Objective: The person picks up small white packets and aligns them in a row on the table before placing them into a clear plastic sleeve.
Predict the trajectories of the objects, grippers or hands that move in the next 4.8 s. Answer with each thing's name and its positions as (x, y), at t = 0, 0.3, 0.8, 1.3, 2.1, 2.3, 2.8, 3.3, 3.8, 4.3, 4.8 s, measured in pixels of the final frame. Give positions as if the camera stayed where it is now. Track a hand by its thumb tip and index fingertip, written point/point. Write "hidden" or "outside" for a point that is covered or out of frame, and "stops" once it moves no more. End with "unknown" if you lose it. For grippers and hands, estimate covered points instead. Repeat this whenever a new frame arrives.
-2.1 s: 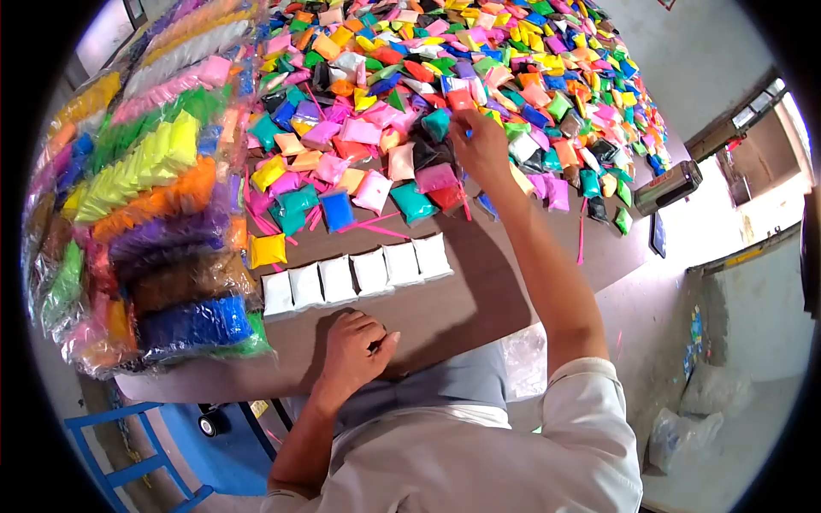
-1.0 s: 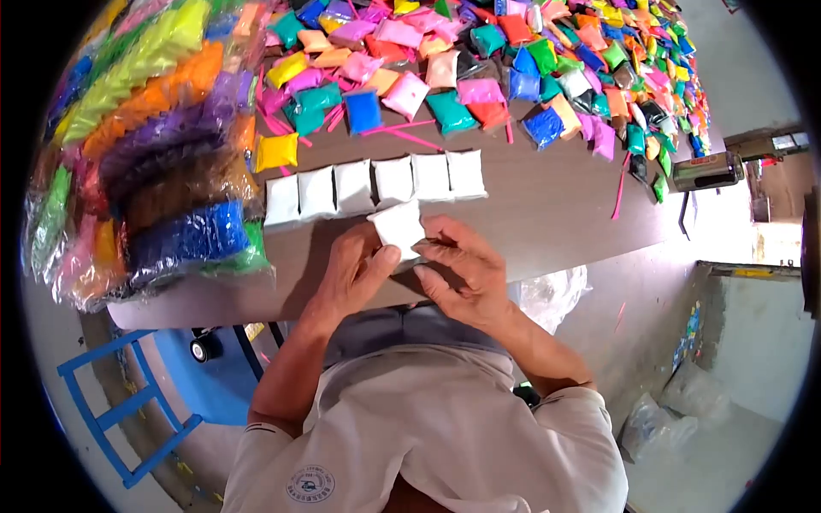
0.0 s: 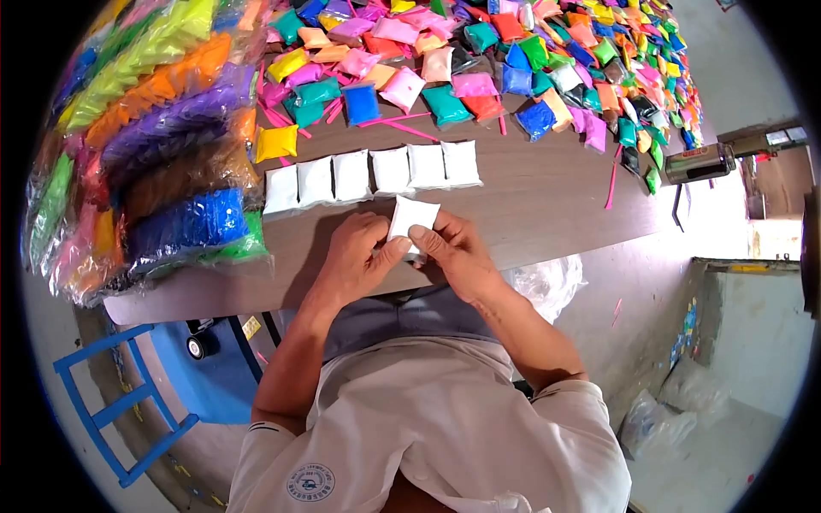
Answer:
small white packet: (413, 221) (506, 180) (491, 159) stops
small white packet: (566, 78) (566, 78) (566, 78) (566, 78) (540, 122) (473, 188) (413, 233) (409, 228) (407, 237) (404, 222) (400, 217)
left hand: (408, 242)/(389, 242) (412, 247)/(387, 253) (411, 246)/(391, 254) (410, 244)/(394, 250) (410, 247)/(391, 248) (412, 251)/(391, 248) (417, 257)/(397, 245) (410, 254)/(399, 241) (409, 255)/(386, 245) (403, 246)/(389, 242) (408, 248)/(395, 243)
right hand: (411, 230)/(400, 228) (504, 182)/(497, 175) (497, 164)/(517, 147) (559, 113)/(558, 118) (530, 128)/(529, 121) (469, 192)/(460, 178) (408, 246)/(400, 235) (409, 228)/(404, 220) (412, 239)/(408, 233) (400, 215)/(392, 208) (398, 218)/(390, 219)

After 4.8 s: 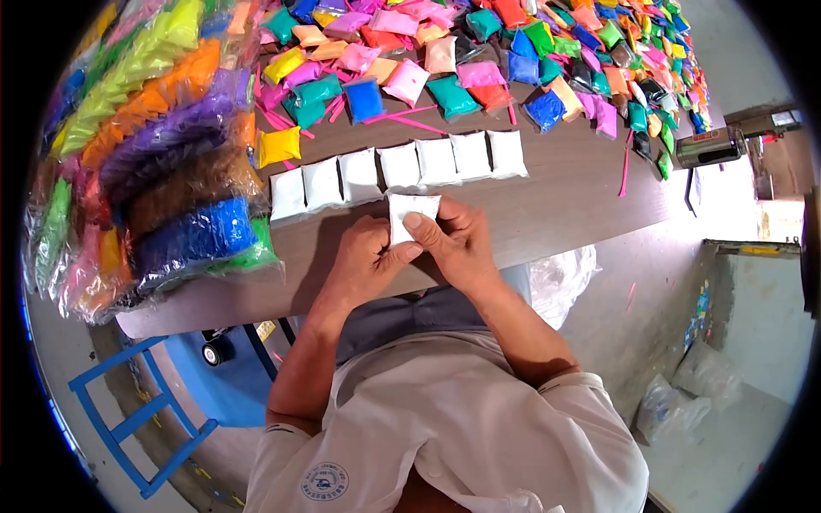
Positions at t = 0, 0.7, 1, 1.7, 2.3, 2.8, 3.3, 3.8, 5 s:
small white packet: (412, 217) (458, 222) (557, 159) (535, 152) stops
small white packet: (640, 94) (640, 94) (640, 94) (640, 94) (644, 94) (644, 85) (439, 219) (431, 225) (588, 163)
left hand: (422, 249)/(408, 243) (433, 259)/(400, 262) (433, 254)/(399, 259) (428, 251)/(402, 258) (427, 248)/(405, 256) (428, 243)/(406, 251) (431, 258)/(415, 249) (432, 252)/(414, 242) (434, 246)/(402, 259)
right hand: (411, 219)/(402, 220) (455, 224)/(453, 216) (555, 154)/(556, 152) (542, 156)/(554, 150) (642, 101)/(651, 92) (652, 87)/(648, 81) (455, 233)/(438, 210) (430, 230)/(422, 224) (590, 160)/(587, 156)

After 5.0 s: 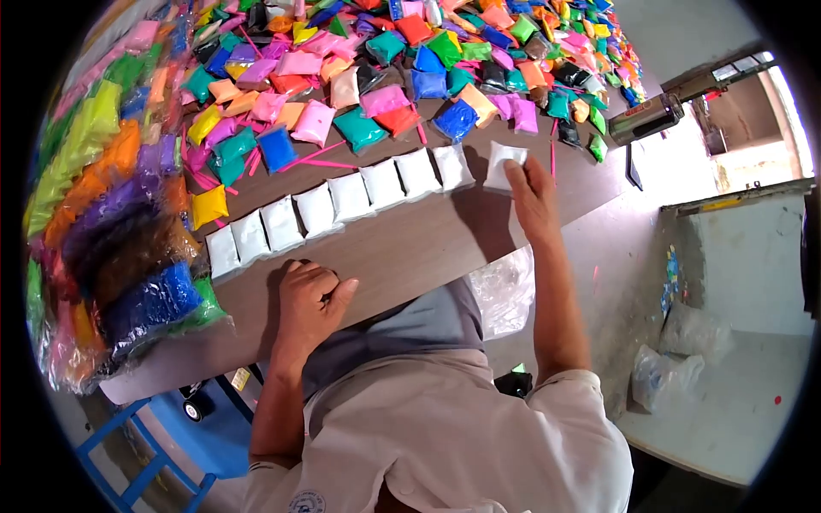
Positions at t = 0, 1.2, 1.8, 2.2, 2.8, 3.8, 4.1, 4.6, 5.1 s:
small white packet: (504, 167) (482, 158) stops
small white packet: hidden (611, 91) (605, 70) (449, 201) (350, 261) (355, 265) (353, 264) (360, 268) (528, 156)
right hand: (505, 164)/(503, 159) (607, 92)/(615, 85) (598, 76)/(607, 76) (447, 227)/(463, 205) (368, 278)/(357, 230) (345, 267)/(340, 266) (347, 271)/(345, 269) (349, 277)/(351, 281) (530, 147)/(537, 169)

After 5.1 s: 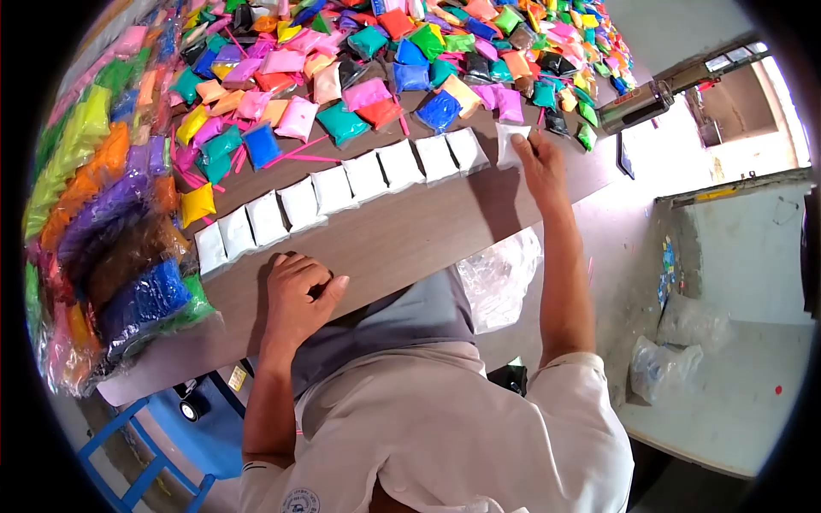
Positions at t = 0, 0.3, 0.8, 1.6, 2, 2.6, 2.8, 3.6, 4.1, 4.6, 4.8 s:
small white packet: (512, 144) (491, 143) (485, 141) (495, 145) stops
left hand: (343, 281)/(322, 291) (341, 277)/(321, 288) (339, 277)/(323, 286) (339, 280)/(318, 290) (339, 282)/(315, 292) (337, 282)/(318, 291) (337, 286)/(320, 292) (339, 288)/(332, 271) (339, 281)/(319, 291) (339, 276)/(320, 285) (337, 275)/(318, 282)
right hand: (514, 135)/(521, 157) (490, 139)/(502, 146) (473, 146)/(490, 139) (400, 163)/(411, 147) (328, 191)/(335, 169) (256, 226)/(250, 202) (262, 232)/(253, 210) (218, 256)/(218, 239) (358, 32)/(366, 24) (408, 1)/(424, 7) (411, 6)/(404, 5)

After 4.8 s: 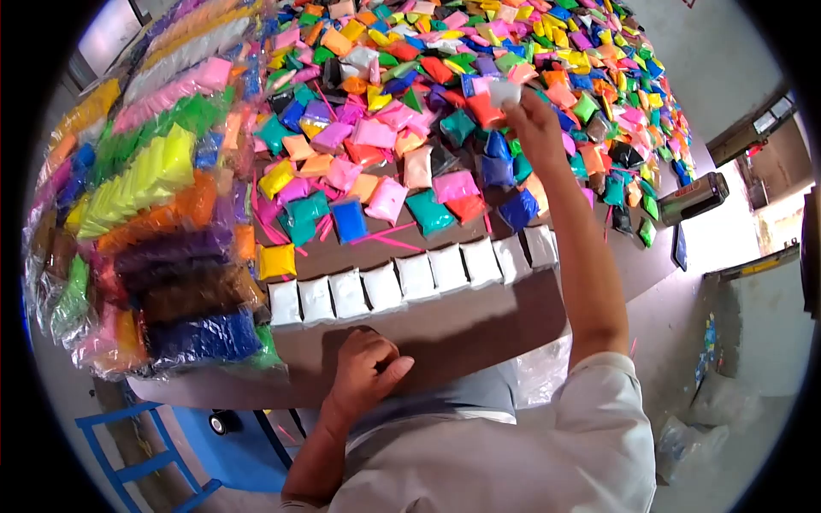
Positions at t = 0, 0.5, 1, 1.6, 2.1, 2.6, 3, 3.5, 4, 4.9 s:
small white packet: (504, 94) (403, 354) (407, 358) (411, 359) (406, 351) (410, 355) (412, 356) (418, 366) (414, 354) (588, 248)
right hand: (506, 103)/(498, 98) (416, 367)/(410, 334) (409, 347)/(400, 346) (417, 344)/(405, 344) (404, 351)/(400, 344) (409, 346)/(401, 349) (433, 343)/(407, 332) (409, 355)/(409, 354) (408, 350)/(405, 351) (585, 236)/(591, 232)

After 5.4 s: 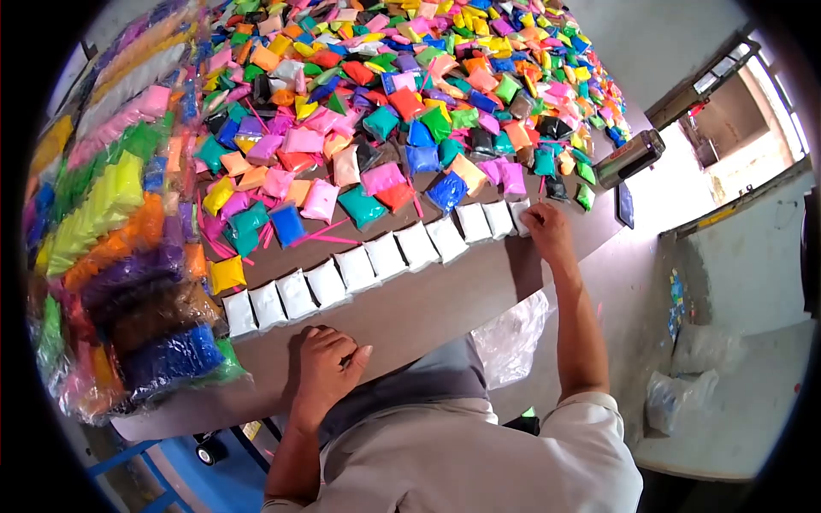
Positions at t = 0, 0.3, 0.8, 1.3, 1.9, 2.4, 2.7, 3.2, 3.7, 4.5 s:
small white packet: (520, 215) hidden hidden hidden (502, 229) stops
small white packet: (287, 72) (287, 72) (289, 72) (293, 63) (362, 334) (353, 324) (356, 324) stops
left hand: (369, 350)/(353, 359) (366, 353)/(350, 358) (363, 351)/(346, 363) (358, 352)/(344, 360) (364, 354)/(350, 339) (361, 352)/(355, 343) (368, 351)/(356, 345) (364, 353)/(354, 346) (364, 350)/(354, 348) (358, 349)/(353, 355)
right hand: (525, 217)/(529, 216) (494, 185)/(499, 185) (287, 82)/(286, 65) (284, 77)/(295, 56) (366, 343)/(344, 311) (345, 327)/(339, 323) (346, 332)/(341, 335) (351, 327)/(341, 333) (344, 329)/(339, 326) (344, 319)/(338, 319)

